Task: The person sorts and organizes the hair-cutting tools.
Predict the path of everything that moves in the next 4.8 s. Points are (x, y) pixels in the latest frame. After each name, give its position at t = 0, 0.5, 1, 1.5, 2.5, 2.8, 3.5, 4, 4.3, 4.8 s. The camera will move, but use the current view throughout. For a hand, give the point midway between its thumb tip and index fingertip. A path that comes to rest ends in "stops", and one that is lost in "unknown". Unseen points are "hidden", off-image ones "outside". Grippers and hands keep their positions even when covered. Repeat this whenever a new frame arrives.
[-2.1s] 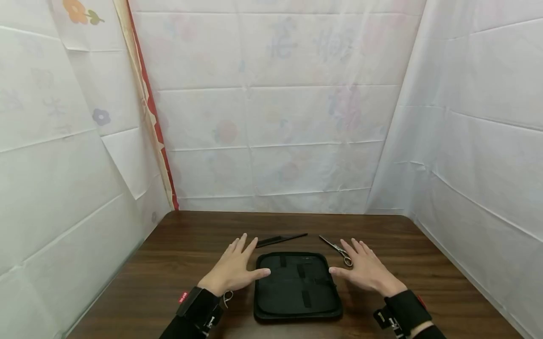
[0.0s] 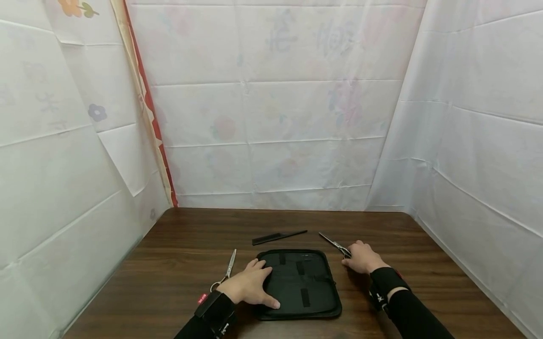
silver hair-cutting scissors: (337, 246) (337, 248) (337, 250) (338, 250) (336, 251) (335, 251) (331, 248) (325, 246) (324, 246) (320, 244)
right hand: (340, 262) (343, 263) (344, 266) (343, 265) (341, 270) (341, 270) (339, 265) (330, 264) (327, 264) (321, 262)

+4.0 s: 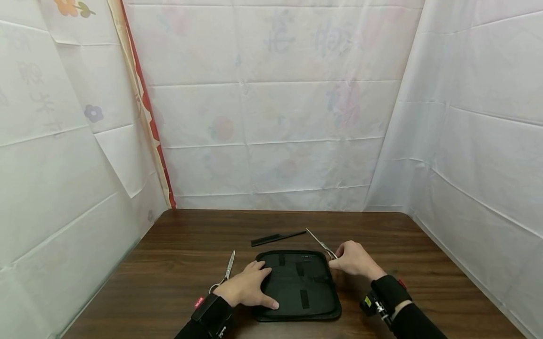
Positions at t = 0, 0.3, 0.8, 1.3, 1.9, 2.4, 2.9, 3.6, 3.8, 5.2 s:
silver hair-cutting scissors: (325, 247) (324, 247) (320, 245) (314, 244) (305, 244) (302, 244) (296, 243) (287, 246) (287, 246) (281, 239)
left hand: (267, 288) (267, 289) (267, 290) (266, 287) (273, 273) (279, 255) (281, 246) (282, 244) (282, 244) (278, 239)
right hand: (329, 265) (327, 265) (320, 263) (315, 263) (307, 261) (302, 260) (298, 262) (290, 267) (289, 267) (282, 262)

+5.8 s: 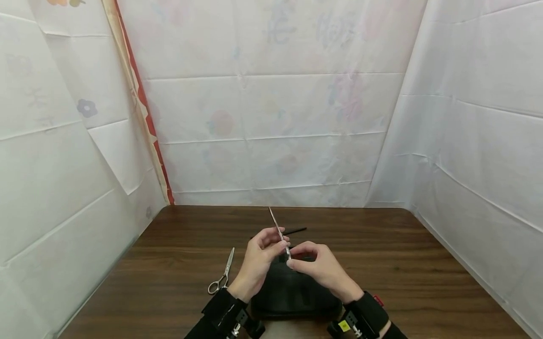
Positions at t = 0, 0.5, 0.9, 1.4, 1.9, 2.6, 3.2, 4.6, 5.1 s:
silver hair-cutting scissors: (282, 238) (281, 238) (280, 239) (275, 238) (273, 237) stops
left hand: (278, 237) (277, 235) (275, 235) (270, 233) (269, 232) (266, 232) (266, 233) stops
right hand: (282, 260) (281, 259) (288, 254) (291, 265) (298, 282) (300, 289) stops

